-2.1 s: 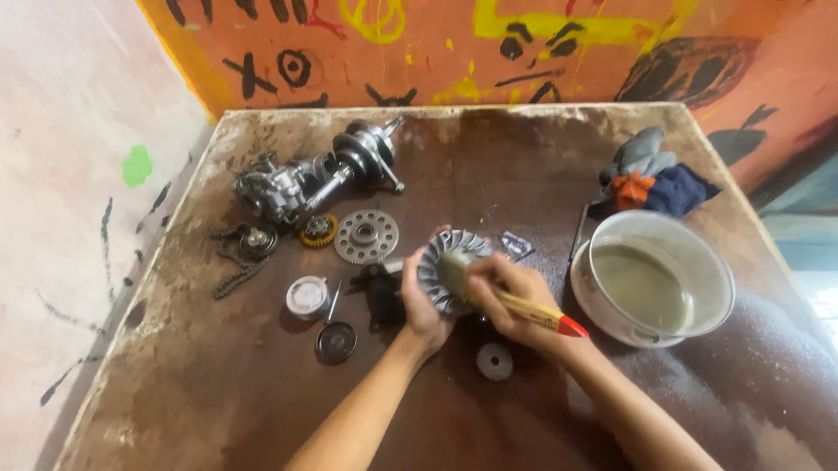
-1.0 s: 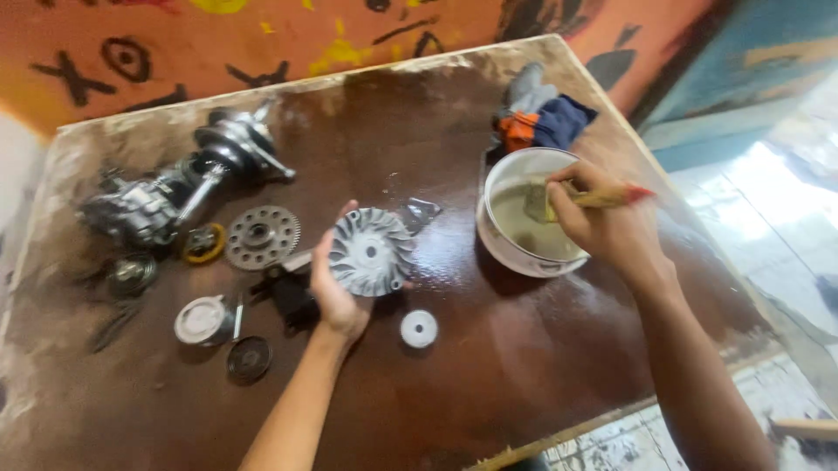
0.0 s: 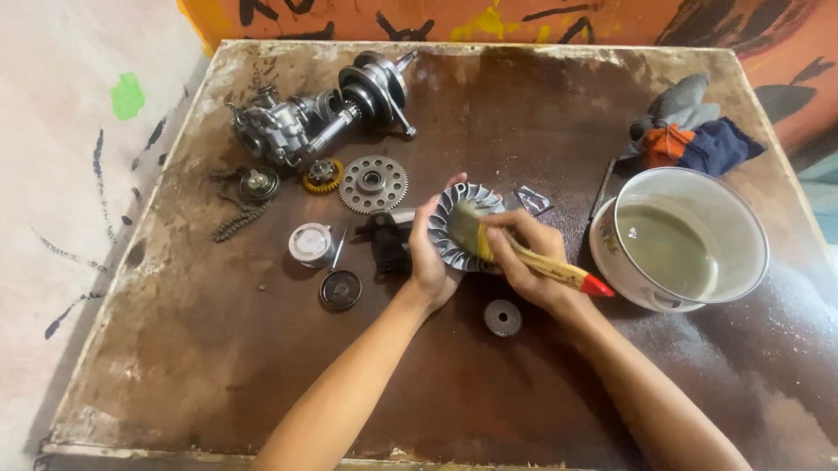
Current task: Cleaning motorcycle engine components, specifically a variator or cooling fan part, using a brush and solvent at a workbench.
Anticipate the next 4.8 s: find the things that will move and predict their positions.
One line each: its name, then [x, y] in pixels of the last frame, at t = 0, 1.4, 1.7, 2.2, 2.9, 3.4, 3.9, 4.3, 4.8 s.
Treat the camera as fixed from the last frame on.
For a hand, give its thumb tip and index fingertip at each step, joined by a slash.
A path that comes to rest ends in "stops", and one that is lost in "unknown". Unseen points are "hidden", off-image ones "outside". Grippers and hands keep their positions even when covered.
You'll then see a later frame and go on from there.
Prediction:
wooden paintbrush with red tip: [530, 259] [547, 256] [547, 259] [548, 255] [556, 257] [561, 258] [550, 260] [536, 269] [574, 255]
left hand: [431, 197]/[465, 175] [439, 203]/[473, 170] [428, 203]/[458, 172] [437, 213]/[480, 185] [442, 213]/[465, 175] [444, 226]/[459, 175] [442, 207]/[466, 177] [447, 205]/[461, 179] [430, 198]/[428, 175]
right hand: [503, 222]/[500, 212] [513, 229]/[511, 221] [536, 215]/[532, 207] [537, 215]/[533, 203] [520, 230]/[514, 223] [523, 230]/[515, 223] [515, 233]/[511, 225] [523, 231]/[525, 227] [567, 225]/[563, 216]

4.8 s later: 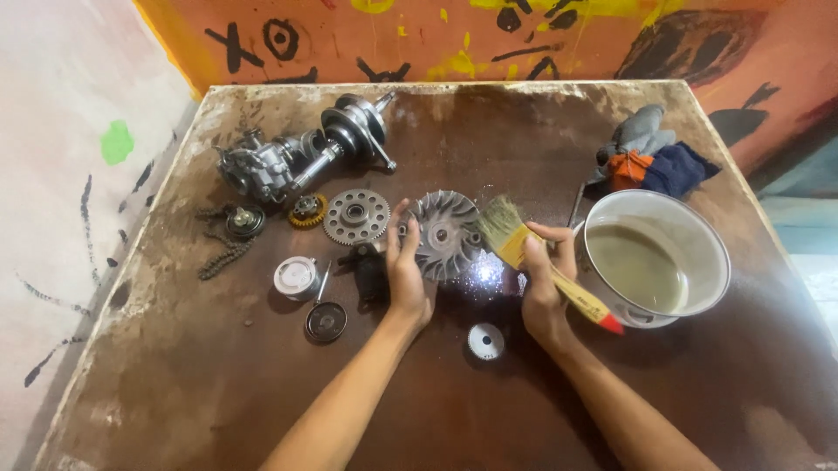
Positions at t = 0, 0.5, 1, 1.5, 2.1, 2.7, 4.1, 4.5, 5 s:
silver finned variator pulley: [441, 235] [459, 257] [443, 249] [447, 251] [458, 255] [439, 248] [454, 250] [438, 248] [440, 250]
wooden paintbrush with red tip: [549, 270] [530, 272] [520, 290] [525, 283] [502, 297] [526, 274] [504, 287] [518, 273] [532, 267]
left hand: [411, 222]/[409, 200] [426, 254]/[464, 268] [401, 224]/[444, 197] [405, 226]/[447, 204] [414, 235]/[457, 220] [392, 229]/[434, 206] [418, 231]/[454, 209] [394, 231]/[432, 203] [391, 234]/[431, 210]
right hand: [540, 242]/[536, 233] [521, 251]/[516, 234] [502, 255]/[501, 249] [510, 245]/[510, 242] [467, 276]/[467, 261] [494, 257]/[490, 250] [468, 269]/[468, 255] [503, 237]/[507, 224] [513, 230]/[513, 223]

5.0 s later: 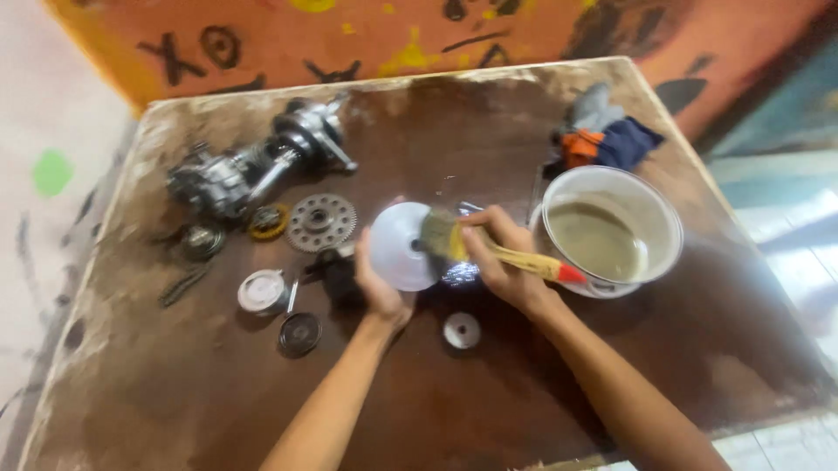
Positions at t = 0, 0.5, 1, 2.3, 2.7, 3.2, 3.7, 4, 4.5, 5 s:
silver finned variator pulley: [410, 246] [410, 236] [418, 249] [415, 243] [402, 240] [418, 249] [423, 250] [431, 254] [413, 248] [406, 242]
wooden paintbrush with red tip: [501, 254] [592, 218] [511, 228] [499, 253] [497, 270] [489, 268] [491, 259] [498, 246] [486, 257] [503, 256]
left hand: [358, 235]/[396, 206] [369, 214]/[409, 187] [375, 228]/[413, 201] [368, 227]/[407, 198] [349, 230]/[389, 193] [370, 228]/[414, 198] [381, 231]/[420, 202] [392, 236]/[430, 222] [364, 235]/[407, 202] [351, 234]/[390, 198]
right hand: [480, 218]/[479, 212] [582, 204]/[591, 202] [471, 210]/[463, 205] [474, 224]/[469, 211] [463, 250]/[460, 249] [461, 247]/[457, 250] [463, 237]/[455, 233] [475, 218]/[467, 202] [461, 234]/[448, 216] [471, 230]/[472, 226]

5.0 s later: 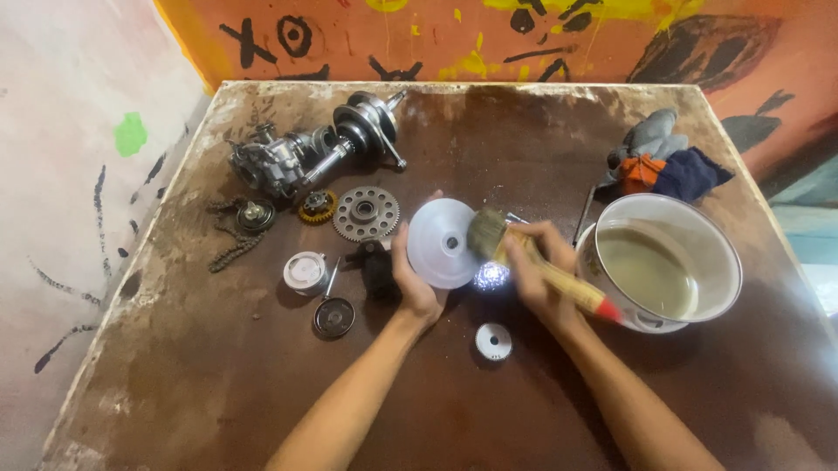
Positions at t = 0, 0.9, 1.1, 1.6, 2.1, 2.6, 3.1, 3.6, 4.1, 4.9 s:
silver finned variator pulley: [446, 243] [449, 246] [444, 244] [452, 249] [454, 248] [463, 252] [463, 250] [468, 255] [463, 252] [458, 247]
wooden paintbrush with red tip: [542, 271] [552, 272] [557, 274] [545, 286] [542, 281] [534, 285] [530, 286] [544, 285] [531, 289] [532, 283]
left hand: [396, 228]/[437, 199] [404, 231]/[445, 202] [398, 230]/[440, 200] [406, 227]/[448, 200] [410, 230]/[452, 204] [428, 231]/[469, 207] [428, 230]/[467, 206] [434, 236]/[472, 208] [431, 231]/[470, 208] [411, 224]/[459, 201]
right hand: [512, 241]/[514, 237] [513, 240]/[517, 231] [517, 245]/[520, 242] [498, 259]/[498, 252] [496, 253]/[496, 244] [487, 260]/[485, 252] [481, 266]/[485, 255] [497, 257]/[498, 246] [482, 267]/[481, 255] [483, 259]/[481, 249]

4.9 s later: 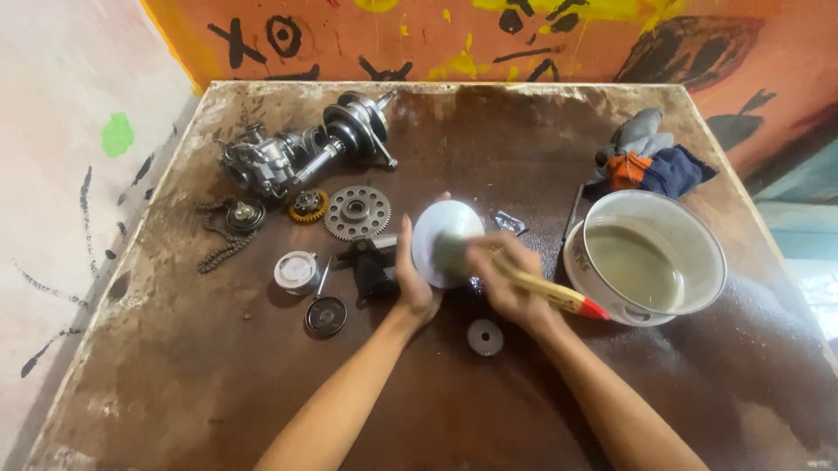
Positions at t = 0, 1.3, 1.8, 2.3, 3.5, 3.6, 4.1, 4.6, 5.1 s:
silver finned variator pulley: [448, 243] [459, 247] [439, 239] [440, 241] [453, 243] [453, 235] [465, 235] [462, 250] [460, 250]
wooden paintbrush with red tip: [521, 279] [535, 263] [524, 277] [516, 289] [516, 319] [532, 307] [521, 279] [526, 281] [532, 271]
left hand: [400, 220]/[449, 197] [425, 227]/[464, 202] [392, 224]/[434, 194] [395, 222]/[437, 192] [444, 231]/[437, 202] [446, 235]/[445, 216] [420, 222]/[464, 206] [437, 238]/[463, 201] [440, 245]/[465, 203]
right hand: [473, 255]/[471, 245] [502, 229]/[501, 215] [482, 253]/[476, 240] [472, 262]/[471, 253] [483, 280]/[482, 269] [499, 269]/[500, 256] [483, 247]/[478, 235] [491, 240]/[488, 230] [500, 231]/[498, 220]

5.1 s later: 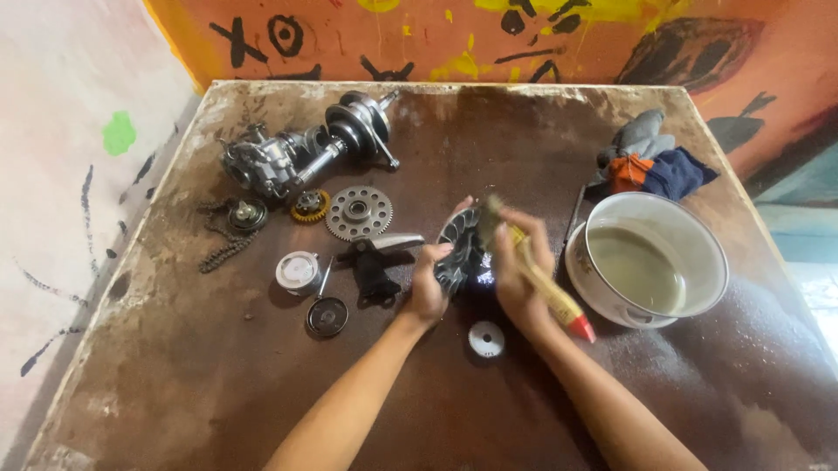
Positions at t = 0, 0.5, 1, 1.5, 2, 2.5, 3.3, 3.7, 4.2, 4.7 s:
silver finned variator pulley: [462, 250] [463, 251] [471, 257] [468, 254] [465, 255] [468, 257] [475, 259] stops
wooden paintbrush with red tip: [534, 271] [538, 277] [559, 273] [505, 296] [517, 285] [524, 287] [523, 296] [542, 297] [557, 287] [554, 286]
left hand: [442, 244]/[467, 202] [441, 242]/[464, 204] [451, 244]/[470, 208] [433, 231]/[459, 205] [421, 227]/[465, 205] [421, 229]/[467, 205] [425, 229]/[477, 213] [429, 234]/[480, 215] [446, 254]/[464, 203] [436, 242]/[477, 211]
right hand: [502, 230]/[500, 219] [507, 235]/[509, 216] [531, 229]/[531, 209] [468, 265]/[472, 247] [480, 249]/[482, 233] [485, 251]/[487, 234] [481, 269]/[480, 250] [497, 266]/[493, 254] [514, 260]/[504, 251] [505, 259]/[497, 252]

